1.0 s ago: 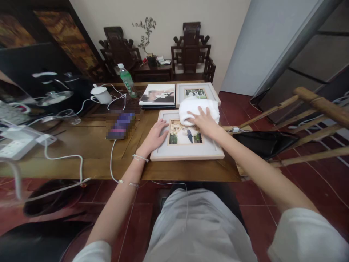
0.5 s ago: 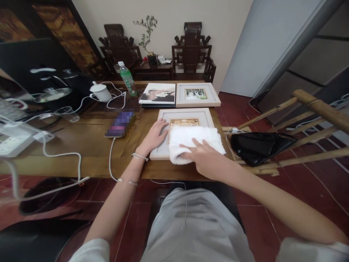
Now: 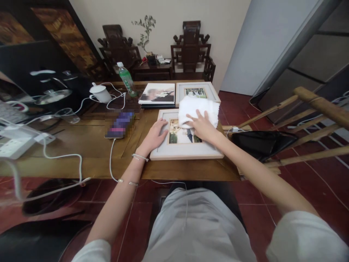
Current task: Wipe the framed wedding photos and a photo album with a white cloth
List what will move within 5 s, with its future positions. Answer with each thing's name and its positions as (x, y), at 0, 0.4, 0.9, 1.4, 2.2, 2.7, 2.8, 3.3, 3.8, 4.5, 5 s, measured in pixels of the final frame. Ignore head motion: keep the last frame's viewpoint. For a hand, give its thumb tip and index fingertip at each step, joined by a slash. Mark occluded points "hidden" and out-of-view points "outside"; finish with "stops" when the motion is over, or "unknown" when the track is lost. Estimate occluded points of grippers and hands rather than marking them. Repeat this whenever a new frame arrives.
white cloth: (198, 112) (193, 145) (194, 109) (181, 136) (200, 136) (184, 138) (185, 138) (211, 125) (212, 136) (179, 112) (207, 108)
left hand: (168, 130)/(169, 123) (166, 129)/(168, 121) (167, 128)/(169, 123) (160, 118)/(165, 115) (166, 122)/(168, 120) (165, 124)/(168, 121) (165, 124)/(168, 121) (168, 129)/(170, 123) (168, 130)/(170, 123) (164, 125)/(162, 113) (165, 129)/(165, 117)
right hand: (198, 128)/(185, 122) (196, 164)/(173, 160) (191, 125)/(178, 118) (177, 149)/(162, 149) (200, 153)/(184, 151) (173, 154)/(166, 153) (176, 153)/(168, 152) (205, 137)/(195, 134) (208, 153)/(194, 147) (174, 125)/(166, 122) (200, 117)/(195, 117)

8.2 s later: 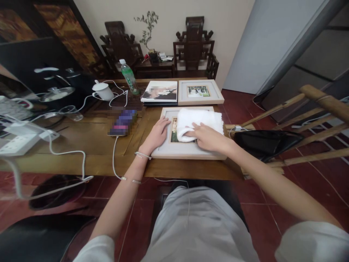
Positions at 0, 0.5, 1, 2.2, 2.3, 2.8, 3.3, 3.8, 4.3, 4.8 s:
white cloth: (200, 124) (199, 127) (199, 117) (184, 129) (189, 134) (203, 112) (190, 106) (218, 133) (207, 103) (206, 143)
left hand: (166, 128)/(172, 123) (166, 128)/(171, 123) (166, 128)/(172, 123) (160, 119)/(166, 109) (162, 119)/(168, 113) (170, 124)/(172, 121) (167, 122)/(165, 111) (167, 127)/(171, 118) (170, 128)/(173, 124) (169, 128)/(173, 124)
right hand: (200, 137)/(182, 136) (202, 142)/(184, 139) (198, 131)/(183, 126) (183, 144)/(164, 145) (190, 150)/(170, 153) (198, 125)/(185, 118) (185, 118)/(178, 117) (216, 148)/(198, 145) (211, 119)/(192, 111) (207, 161)/(186, 156)

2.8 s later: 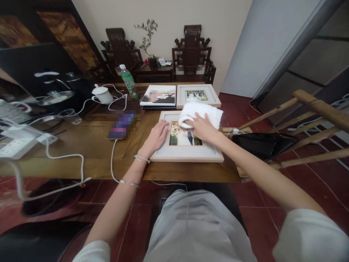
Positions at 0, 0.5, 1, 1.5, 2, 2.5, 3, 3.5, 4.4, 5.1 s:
white cloth: (201, 116) (189, 109) (215, 136) (205, 106) (204, 145) (201, 112) (201, 145) (205, 117) (201, 112) (183, 116)
left hand: (169, 127)/(171, 124) (166, 125)/(164, 115) (165, 130)/(170, 121) (169, 131)/(172, 127) (167, 130)/(172, 127) (166, 131)/(171, 127) (167, 131)/(171, 127) (167, 131)/(171, 127) (167, 131)/(171, 126) (165, 121)/(167, 117)
right hand: (196, 128)/(184, 121) (184, 121)/(177, 120) (214, 151)/(196, 148) (208, 122)/(190, 114) (205, 164)/(185, 159) (198, 124)/(186, 117) (204, 160)/(183, 157) (203, 130)/(189, 124) (198, 126)/(185, 120) (176, 129)/(167, 123)

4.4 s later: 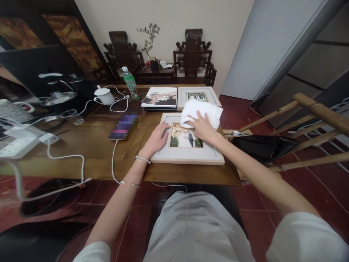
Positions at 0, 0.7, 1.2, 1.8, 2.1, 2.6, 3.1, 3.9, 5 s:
white cloth: (201, 114) (183, 118) (214, 140) (211, 123) (202, 149) (202, 113) (186, 143) (184, 141) (213, 133)
left hand: (168, 132)/(171, 128) (166, 123)/(167, 119) (170, 131)/(172, 126) (168, 130)/(171, 126) (168, 130)/(171, 127) (167, 130)/(171, 126) (166, 130)/(171, 126) (164, 122)/(168, 120) (167, 127)/(169, 122)
right hand: (198, 128)/(185, 121) (176, 130)/(167, 125) (212, 155)/(195, 152) (208, 137)/(196, 133) (202, 165)/(182, 161) (198, 125)/(187, 118) (188, 159)/(167, 157) (182, 158)/(164, 155) (208, 148)/(198, 144)

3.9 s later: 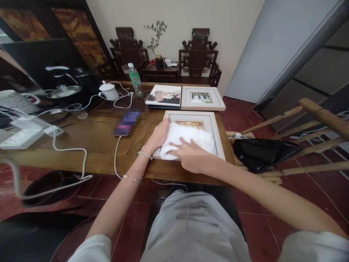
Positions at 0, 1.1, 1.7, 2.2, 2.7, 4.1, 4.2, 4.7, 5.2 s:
white cloth: (187, 140) (216, 135) (187, 120) (199, 136) (186, 123) (195, 130) (200, 120) (197, 141) (207, 119)
left hand: (168, 121)/(172, 119) (171, 126)/(172, 121) (167, 120)/(169, 116) (173, 129)/(174, 124) (165, 119)/(168, 113) (171, 129)/(174, 126) stops
right hand: (184, 157)/(166, 154) (211, 149)/(200, 145) (183, 134)/(172, 130) (201, 150)/(183, 147) (180, 138)/(168, 136) (193, 145)/(177, 139) (198, 133)/(184, 126) (198, 157)/(176, 156) (205, 132)/(191, 124)

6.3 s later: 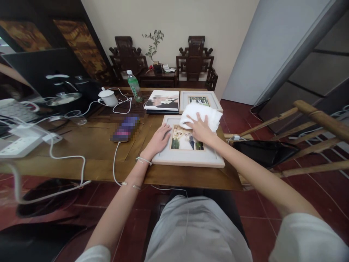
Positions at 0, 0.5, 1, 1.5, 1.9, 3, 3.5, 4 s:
white cloth: (201, 116) (186, 151) (191, 116) (208, 148) (208, 153) (202, 144) stops
framed wedding photo with golden background: (188, 139) (188, 139) (188, 139) (188, 139) (187, 139) (189, 90) (200, 92) (200, 98)
left hand: (170, 134)/(173, 129) (169, 129)/(173, 127) (169, 128)/(170, 124) (166, 129)/(166, 121) (166, 138)/(165, 134) (159, 96)/(163, 97) (182, 95)/(179, 97) (183, 103)/(181, 105)
right hand: (196, 130)/(184, 123) (186, 168)/(166, 166) (186, 129)/(177, 125) (212, 162)/(191, 162) (217, 172)/(191, 165) (219, 115)/(213, 122) (219, 96)/(220, 99) (218, 104)/(220, 108)

